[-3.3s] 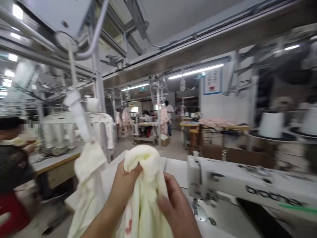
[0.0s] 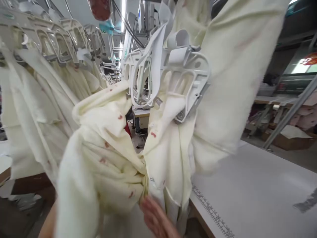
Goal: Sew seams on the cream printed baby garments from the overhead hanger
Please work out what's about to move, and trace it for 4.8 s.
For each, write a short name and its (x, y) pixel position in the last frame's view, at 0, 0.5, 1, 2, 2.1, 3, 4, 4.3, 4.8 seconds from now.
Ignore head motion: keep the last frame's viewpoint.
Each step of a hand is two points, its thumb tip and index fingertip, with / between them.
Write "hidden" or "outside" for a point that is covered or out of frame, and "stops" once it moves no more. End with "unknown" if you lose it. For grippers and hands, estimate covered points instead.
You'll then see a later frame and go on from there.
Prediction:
cream printed baby garment: (106, 169) (141, 194) outside (252, 210) (246, 211) (261, 222) outside outside outside

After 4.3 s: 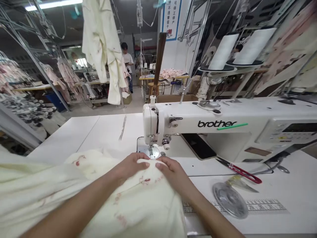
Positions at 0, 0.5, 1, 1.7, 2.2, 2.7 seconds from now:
cream printed baby garment: (124, 198) (132, 199) (134, 196) (133, 191) (129, 192) (132, 189)
left hand: (152, 164)/(149, 162) (146, 154)/(147, 155) (148, 152)/(149, 153) (145, 151)/(147, 151) (145, 149)/(148, 149) (145, 148)/(148, 149)
right hand: (157, 163)/(155, 168) (159, 155)/(158, 157) (162, 155)/(160, 155) (162, 152)/(160, 154) (161, 150)/(160, 154) unknown

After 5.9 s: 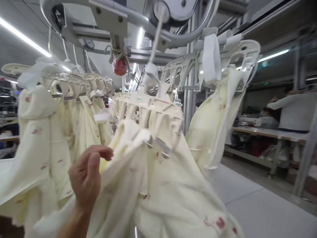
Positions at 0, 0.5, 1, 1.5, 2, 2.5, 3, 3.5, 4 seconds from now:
cream printed baby garment: (154, 188) (205, 198) outside outside hidden hidden hidden hidden hidden
left hand: (102, 145)/(111, 146) (175, 152)/(170, 146) unknown

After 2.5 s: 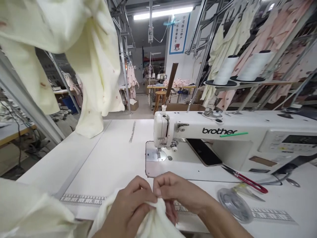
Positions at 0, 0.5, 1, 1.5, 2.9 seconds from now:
cream printed baby garment: (151, 221) (150, 209) (157, 194) (159, 194) (160, 194)
left hand: (146, 201)/(156, 206) (145, 180)/(149, 175) (160, 157)/(158, 160) (155, 153)/(156, 155) (155, 151)/(156, 152)
right hand: (154, 197)/(156, 200) (156, 182)/(156, 187) (166, 157)/(166, 162) (169, 154)/(168, 156) (168, 152)/(167, 156)

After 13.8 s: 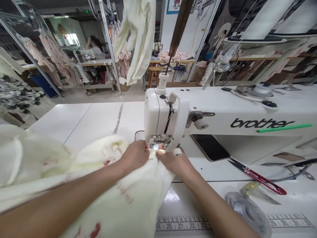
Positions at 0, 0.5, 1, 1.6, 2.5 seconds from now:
cream printed baby garment: (114, 195) (115, 190) (118, 190) stops
right hand: (161, 152)/(162, 153) (162, 151)/(159, 152) (160, 148)/(159, 152) (159, 148)/(159, 152) (166, 146)/(164, 150)

